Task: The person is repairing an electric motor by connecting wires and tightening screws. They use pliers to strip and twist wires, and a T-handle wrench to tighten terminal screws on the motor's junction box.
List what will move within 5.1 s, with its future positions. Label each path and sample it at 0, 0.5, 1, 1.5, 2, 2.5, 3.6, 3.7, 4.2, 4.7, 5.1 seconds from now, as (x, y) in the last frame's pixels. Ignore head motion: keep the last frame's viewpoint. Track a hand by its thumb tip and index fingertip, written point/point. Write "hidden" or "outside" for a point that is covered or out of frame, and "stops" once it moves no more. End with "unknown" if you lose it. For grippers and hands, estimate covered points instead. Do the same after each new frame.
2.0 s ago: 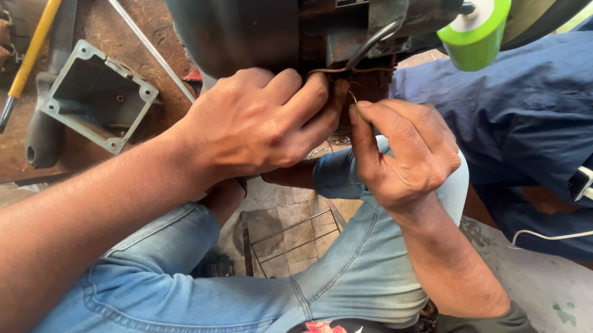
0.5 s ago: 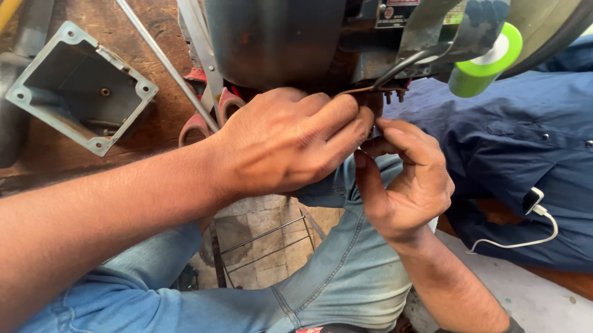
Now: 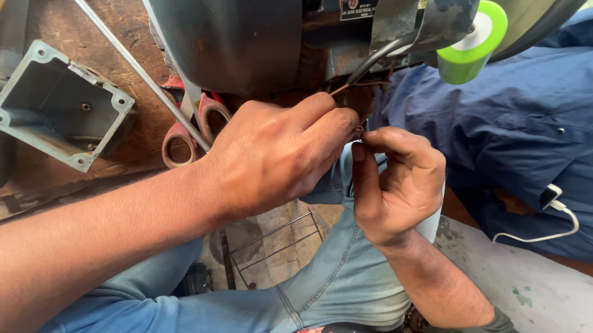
red-handled scissors: (192, 100) (192, 100) (192, 100) (192, 100) (192, 100) (192, 100) (192, 100) (192, 100) (192, 100) (159, 64) (151, 52)
thin lead wire with bare copper end: (359, 132) (362, 135) (358, 135) (360, 129) (358, 122) (361, 121) (361, 120) (362, 123) (379, 130) (375, 125) (371, 121)
left hand: (338, 143)/(339, 125) (343, 140)/(348, 117) (333, 140)/(331, 129) (329, 147)/(338, 125) (334, 139)/(336, 123) (327, 148)/(350, 113) (336, 142)/(357, 113) (333, 142)/(355, 114) (361, 130)/(357, 110) (375, 119)/(375, 100) (375, 134)/(378, 115)
right hand: (360, 148)/(393, 136) (362, 138)/(378, 142) (356, 140)/(365, 144) (356, 136)/(372, 133) (362, 126)/(371, 119) (349, 133)/(361, 124) (379, 122)/(372, 122) (376, 124)/(368, 126) (281, 214)/(274, 201) (165, 118)/(146, 83) (176, 156)/(159, 95)

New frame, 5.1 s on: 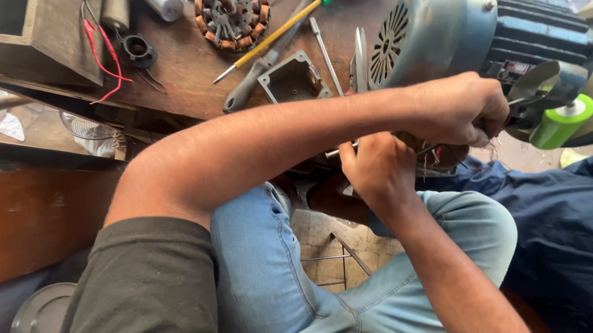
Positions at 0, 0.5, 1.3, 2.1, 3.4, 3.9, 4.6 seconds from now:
red-handled scissors: (361, 79) (361, 82) (363, 90) (465, 215) (460, 184) (458, 180) (465, 177)
thin lead wire with bare copper end: (493, 143) (492, 144) (491, 146) (499, 164) (481, 169) hidden hidden
left hand: (495, 151)/(498, 142) (485, 145)/(490, 141) (478, 142)/(482, 136) (489, 160)/(496, 148) (476, 165)/(493, 158) (462, 164)/(484, 152) (463, 163)/(483, 152)
right hand: (343, 139)/(351, 102) (351, 135)/(352, 127) (343, 130)/(354, 104) (427, 245)/(479, 207) (440, 194)/(482, 169) (449, 188)/(489, 165) (454, 197)/(497, 162)

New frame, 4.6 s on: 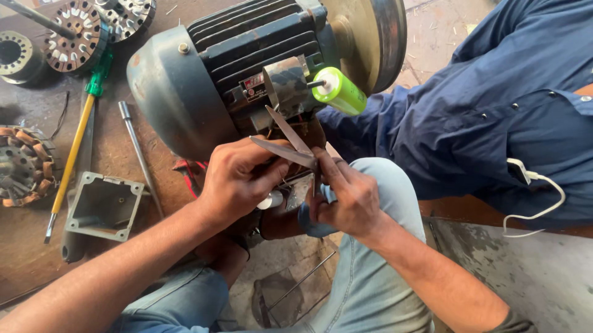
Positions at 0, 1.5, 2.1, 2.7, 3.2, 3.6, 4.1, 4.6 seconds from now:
red-handled scissors: (314, 165) (327, 166) (310, 148) (317, 138) (323, 130) stops
thin lead wire with bare copper end: hidden (277, 159) (282, 156) (288, 146) (290, 146) (290, 148) (289, 151) (289, 153)
left hand: (286, 167)/(293, 149) (268, 166)/(270, 153) (273, 168)/(274, 155) (277, 159)/(276, 147) (284, 157)/(280, 143) (273, 169)/(270, 153) (268, 164)/(260, 148) (283, 161)/(279, 141)
right hand: (317, 189)/(317, 144) (355, 193)/(332, 176) (321, 155)/(315, 144) (304, 145)/(293, 142) (299, 154)/(303, 146) (290, 162)/(298, 149) (287, 168)/(281, 164) (297, 163)/(291, 150)

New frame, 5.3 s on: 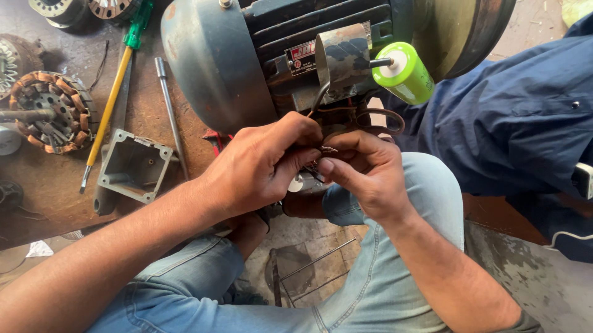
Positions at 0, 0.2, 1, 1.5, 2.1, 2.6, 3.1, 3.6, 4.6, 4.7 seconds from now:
thin lead wire with bare copper end: (327, 150) (327, 151) (325, 141) (323, 139) (316, 124) (321, 123) (315, 128) (315, 126) hidden hidden
left hand: (314, 157)/(313, 137) (313, 159)/(313, 146) (309, 156)/(310, 143) (302, 156)/(312, 135) (299, 147)/(306, 126) (300, 146)/(305, 120) (286, 149)/(296, 129) (279, 139)/(295, 126) (286, 140)/(287, 135) (288, 141)/(287, 136)
right hand: (326, 165)/(325, 149) (325, 161)/(326, 154) (338, 145)/(341, 141) (334, 142)/(337, 130) (331, 128)/(335, 120) (334, 123)/(340, 118) (331, 125)/(342, 126) (326, 132)/(334, 132) (327, 133)/(327, 127) (327, 134)/(325, 129)

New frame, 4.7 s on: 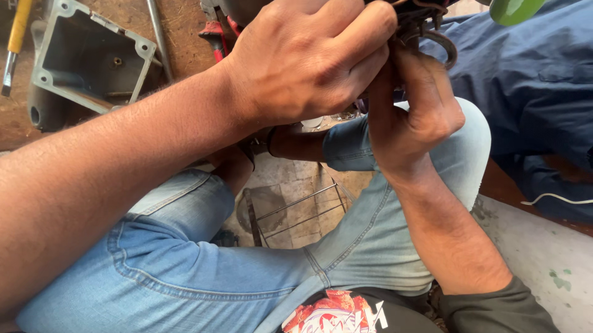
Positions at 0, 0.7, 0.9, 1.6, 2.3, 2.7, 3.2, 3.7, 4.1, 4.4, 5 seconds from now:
left hand: (349, 51)/(352, 44) (356, 59)/(352, 48) (360, 57)/(354, 43) (347, 57)/(351, 46) (344, 54)/(354, 43) unknown
right hand: (387, 53)/(394, 43) (389, 54)/(396, 41) (396, 47)/(403, 34) (413, 30)/(399, 38) (394, 51)/(412, 37) (393, 41)/(398, 47) (408, 39)/(403, 53) (413, 54)/(412, 42) (314, 164)/(317, 163) (255, 111)/(251, 88) (126, 33)/(137, 32)

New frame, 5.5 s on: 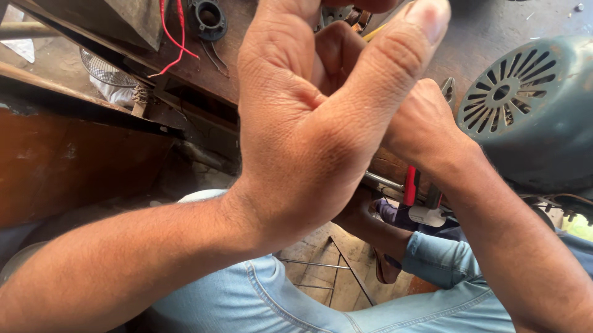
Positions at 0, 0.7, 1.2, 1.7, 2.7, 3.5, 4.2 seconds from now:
small terminal nut: hidden hidden (541, 219) (545, 224) (542, 220) (546, 222) (552, 221)
left hand: outside/(435, 54) (346, 72)/(344, 87) (417, 99)/(405, 123) (441, 91)/(436, 106) (482, 100)/(467, 94) (434, 92)/(425, 113) (412, 89)/(402, 115)
right hand: (352, 110)/(367, 102) (465, 233)/(464, 223) (535, 227)/(543, 228) (540, 227)/(550, 229) (535, 224)/(549, 224) (540, 222)/(552, 229) (547, 223)/(558, 229)

